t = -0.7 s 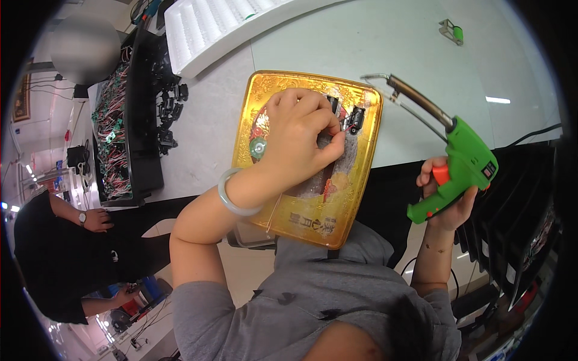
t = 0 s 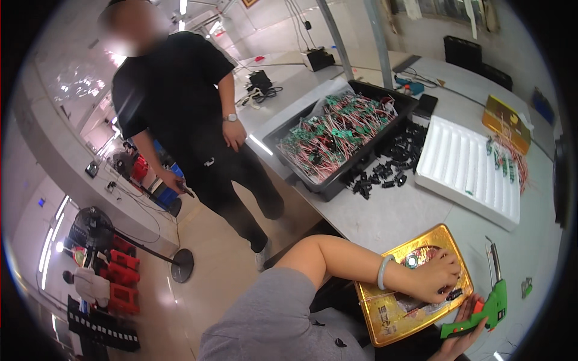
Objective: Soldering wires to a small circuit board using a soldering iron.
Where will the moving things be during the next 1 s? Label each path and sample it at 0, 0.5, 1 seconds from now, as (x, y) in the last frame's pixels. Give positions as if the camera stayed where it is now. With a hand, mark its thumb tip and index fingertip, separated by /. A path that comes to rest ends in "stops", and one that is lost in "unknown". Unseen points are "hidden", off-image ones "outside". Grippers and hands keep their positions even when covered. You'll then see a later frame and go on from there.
green soldering gun: (494, 305) (496, 298) (498, 293)
left hand: (443, 296)/(441, 291) (445, 292)/(444, 287) (440, 287)/(440, 275)
right hand: (486, 317)/(482, 298) (491, 312)/(482, 296) (470, 313)/(473, 297)

